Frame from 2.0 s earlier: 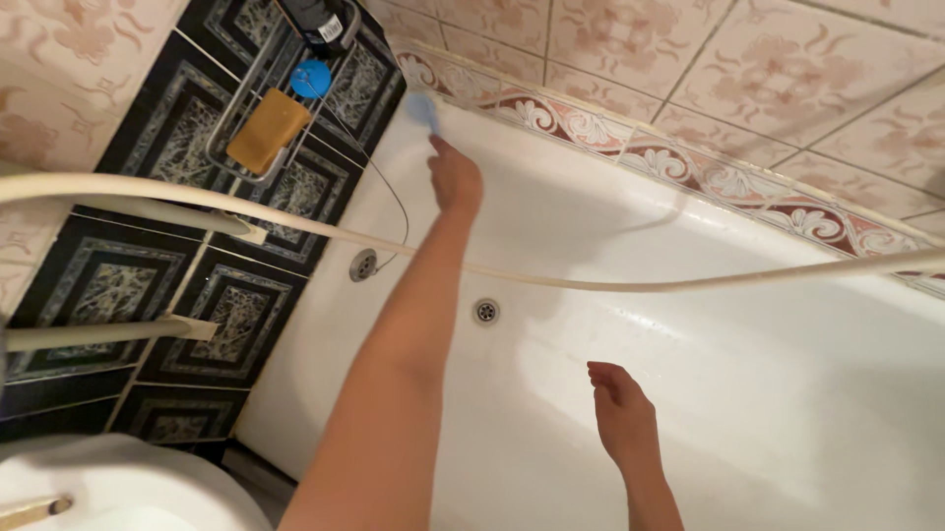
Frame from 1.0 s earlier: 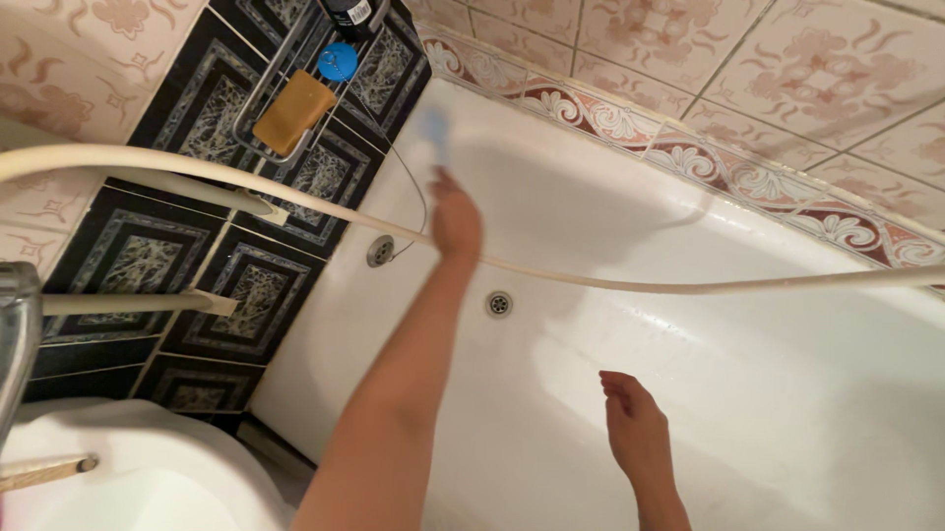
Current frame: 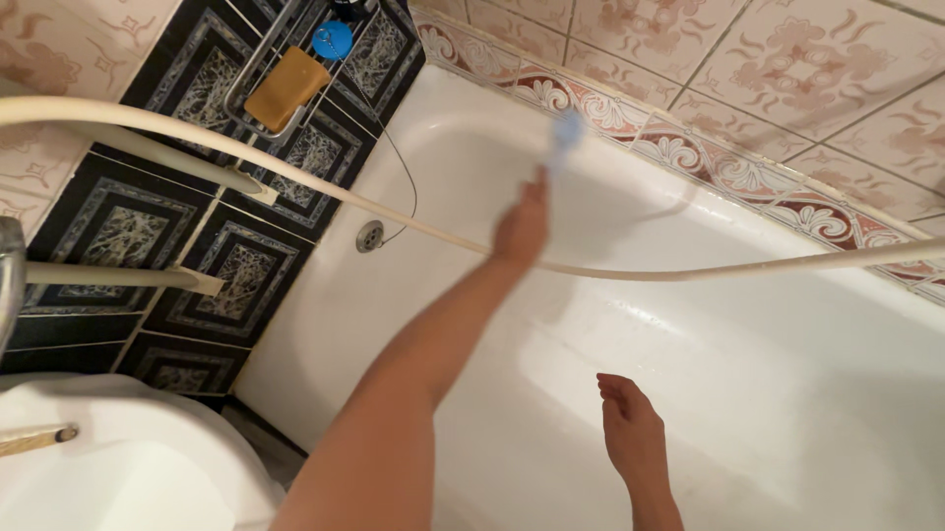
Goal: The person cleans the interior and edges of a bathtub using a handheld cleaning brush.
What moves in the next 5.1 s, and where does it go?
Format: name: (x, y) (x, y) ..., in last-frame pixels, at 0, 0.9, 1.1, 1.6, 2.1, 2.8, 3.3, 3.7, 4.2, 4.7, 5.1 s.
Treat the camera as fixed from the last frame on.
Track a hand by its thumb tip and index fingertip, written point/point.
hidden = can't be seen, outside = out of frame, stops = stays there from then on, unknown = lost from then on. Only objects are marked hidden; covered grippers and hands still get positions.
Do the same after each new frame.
light blue cleaning brush: (557, 153) (552, 182) (572, 189) (554, 148) (543, 154) (586, 165) (542, 147) (589, 156) (575, 166) (455, 101) (439, 125)
left hand: (530, 206)/(531, 170) (535, 232)/(537, 199) (539, 245)/(547, 207) (543, 206)/(544, 172) (540, 204)/(540, 168) (553, 204)/(556, 170) (540, 190)/(537, 162) (550, 203)/(558, 167) (532, 217)/(541, 177) (449, 140)/(443, 114) (452, 179)/(441, 145)
right hand: (614, 401)/(604, 378) (623, 400)/(612, 378) (626, 401)/(614, 379) (628, 402)/(616, 378) (626, 406)/(615, 381) (625, 404)/(612, 380) (626, 403)/(613, 380) (627, 407)/(614, 384) (627, 409)/(616, 388) (626, 410)/(616, 391) (634, 410)/(626, 390)

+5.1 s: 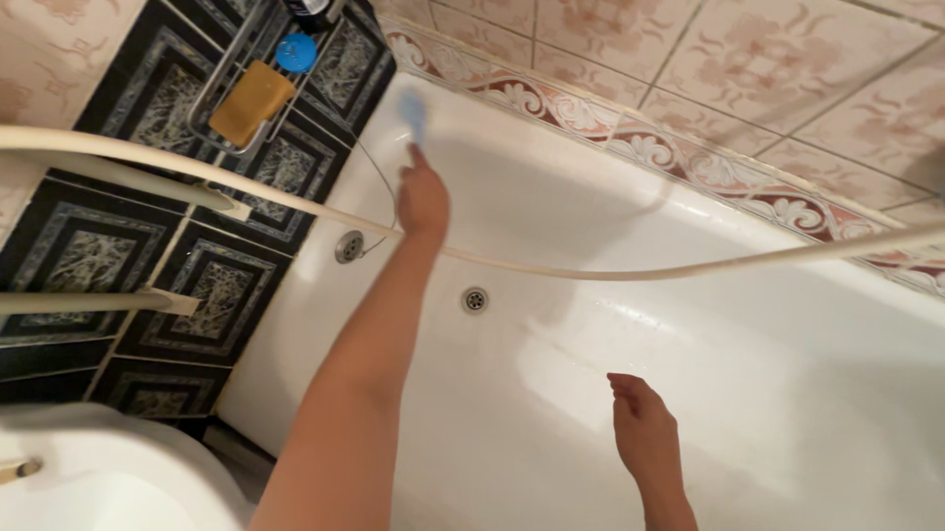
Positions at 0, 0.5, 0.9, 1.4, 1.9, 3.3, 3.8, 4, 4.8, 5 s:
light blue cleaning brush: (416, 131) (482, 161) (587, 220) (614, 208) (643, 187) (669, 145) (563, 102) (616, 133) (657, 348) (759, 330)
left hand: (432, 184)/(419, 151) (500, 200)/(485, 176) (567, 216)/(572, 220) (610, 241)/(602, 235) (614, 236)/(614, 197) (616, 189)/(635, 150) (554, 156)/(542, 123) (597, 183)/(593, 148) (602, 374)/(603, 356) (541, 395)/(543, 381)
right hand: (623, 400)/(614, 381) (630, 404)/(620, 383) (632, 408)/(622, 388) (620, 410)/(611, 391) (632, 410)/(622, 389) (639, 406)/(631, 387) (635, 404)/(625, 386) (628, 395)/(621, 375) (679, 395)/(652, 390) (766, 374)/(771, 368)

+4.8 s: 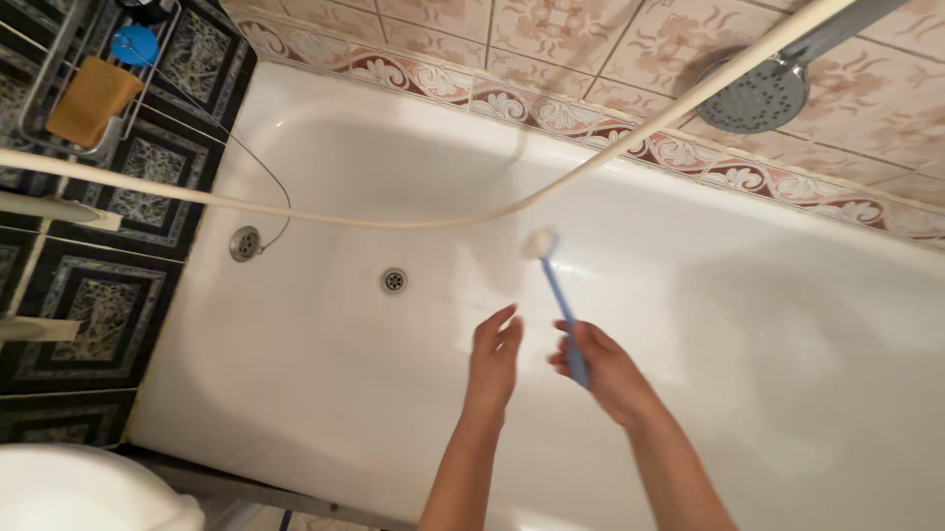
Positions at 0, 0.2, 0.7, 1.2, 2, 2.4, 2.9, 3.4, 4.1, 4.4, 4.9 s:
light blue cleaning brush: (558, 294) (632, 260) (550, 125) (575, 125) (574, 153) (500, 133) (660, 158) (546, 90) (496, 108) (587, 140) (482, 116)
left hand: (514, 324)/(514, 310) (468, 359)/(469, 348) (425, 364)/(432, 356) (426, 356)/(438, 351) (423, 357)/(435, 352) (416, 345)/(429, 339) (506, 136)/(520, 96) (494, 251)/(474, 226) (440, 309)/(421, 288) (429, 323)/(412, 305) (422, 335)/(406, 316)
right hand: (583, 327)/(563, 331) (645, 294)/(649, 288) (595, 157)/(562, 129) (623, 156)/(590, 132) (623, 176)/(596, 158) (554, 162)/(523, 139) (699, 200)/(667, 164) (595, 136)/(561, 95) (551, 142)/(519, 110) (620, 170)/(608, 151) (545, 141)/(507, 116)

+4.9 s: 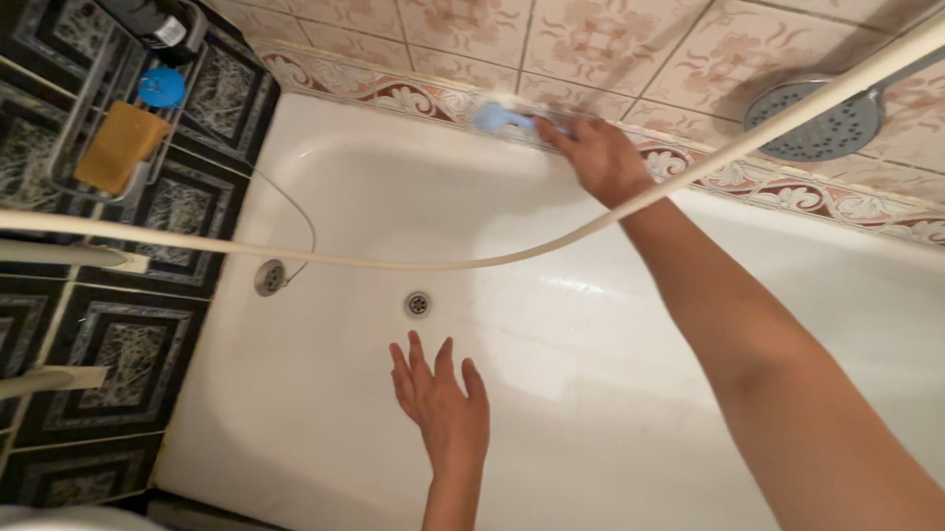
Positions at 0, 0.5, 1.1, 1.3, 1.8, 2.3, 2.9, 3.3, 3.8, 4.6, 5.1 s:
light blue cleaning brush: (521, 122) (703, 172) (653, 187) (704, 258) (465, 226) (347, 160) (382, 162) (332, 142) (312, 177) (356, 196) (403, 182)
left hand: (466, 363)/(447, 342) (455, 368)/(438, 349) (423, 391)/(405, 373) (420, 395)/(402, 377) (412, 418)/(395, 398) (354, 382)/(339, 364) (362, 378)/(348, 362) (363, 380)/(348, 362) (377, 379)/(363, 362) (383, 375)/(373, 359) (384, 376)/(374, 359)
right hand: (589, 148)/(548, 122) (753, 217)/(718, 179) (692, 223)/(670, 197) (706, 303)/(711, 274) (471, 270)/(483, 241) (363, 192)/(362, 167) (388, 200)/(379, 170) (356, 175)/(343, 153) (358, 173)/(333, 155) (397, 218)/(387, 189) (421, 224)/(416, 192)

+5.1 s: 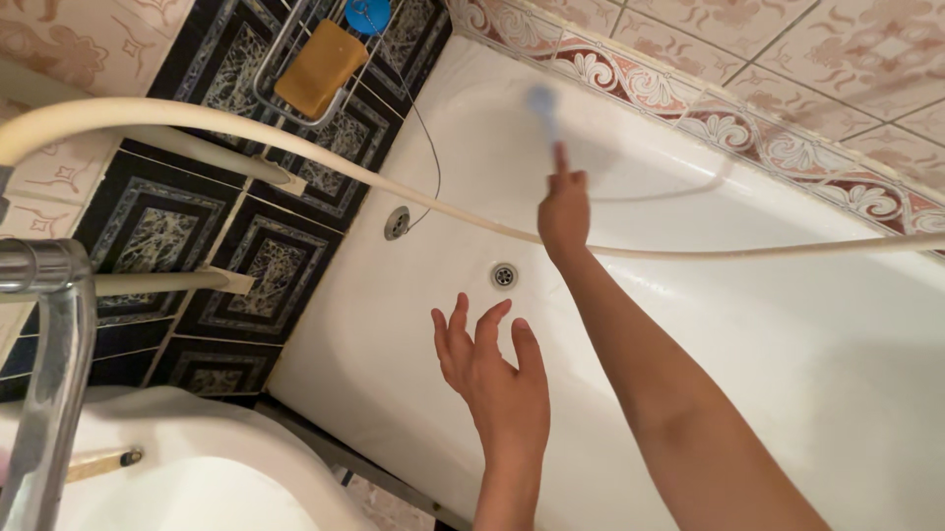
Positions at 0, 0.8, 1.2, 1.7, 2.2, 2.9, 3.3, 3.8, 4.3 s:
light blue cleaning brush: (551, 128) (566, 154) (656, 152) (684, 159) (585, 93) (565, 36) (567, 54) (709, 230) (924, 259)
left hand: (522, 330)/(511, 309) (525, 329)/(516, 309) (531, 328)/(521, 308) (538, 336)/(526, 315) (543, 339)/(533, 314) (537, 327)/(530, 308) (536, 327)/(528, 308) (568, 341)/(560, 321) (590, 362)/(583, 340)
right hand: (556, 179)/(561, 142) (596, 201)/(607, 160) (622, 203)/(643, 167) (637, 213)/(673, 181) (601, 163)/(605, 117) (594, 87)/(578, 41) (596, 107)/(586, 61) (702, 292)/(723, 250) (871, 290)/(913, 274)

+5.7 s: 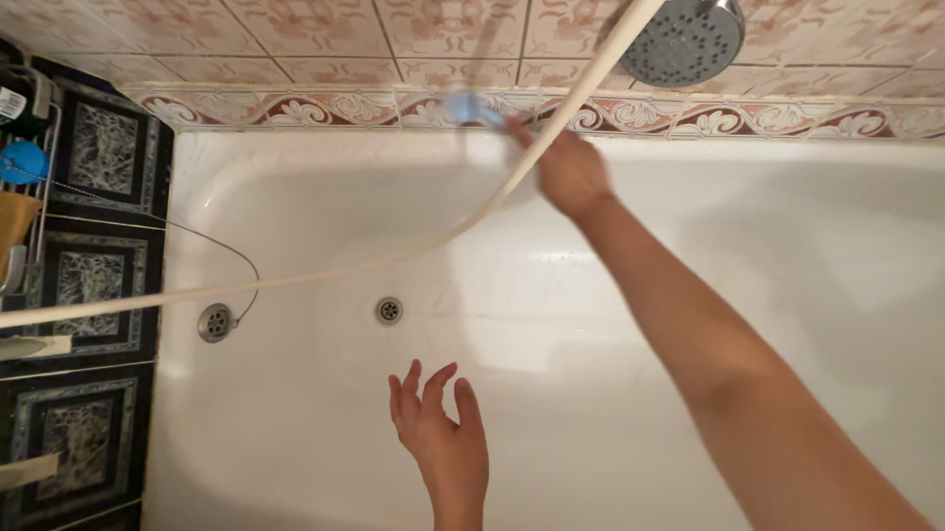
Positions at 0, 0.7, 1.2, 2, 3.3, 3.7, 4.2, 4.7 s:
light blue cleaning brush: (493, 118) (482, 125) (678, 153) (661, 347) outside outside outside outside
left hand: (461, 385)/(453, 369) (467, 395)/(457, 381) (407, 411)/(432, 391) (457, 487)/(434, 458) outside outside outside outside
right hand: (555, 160)/(517, 126) (534, 171)/(504, 133) (680, 196)/(689, 159) (647, 391)/(655, 374) outside outside outside outside

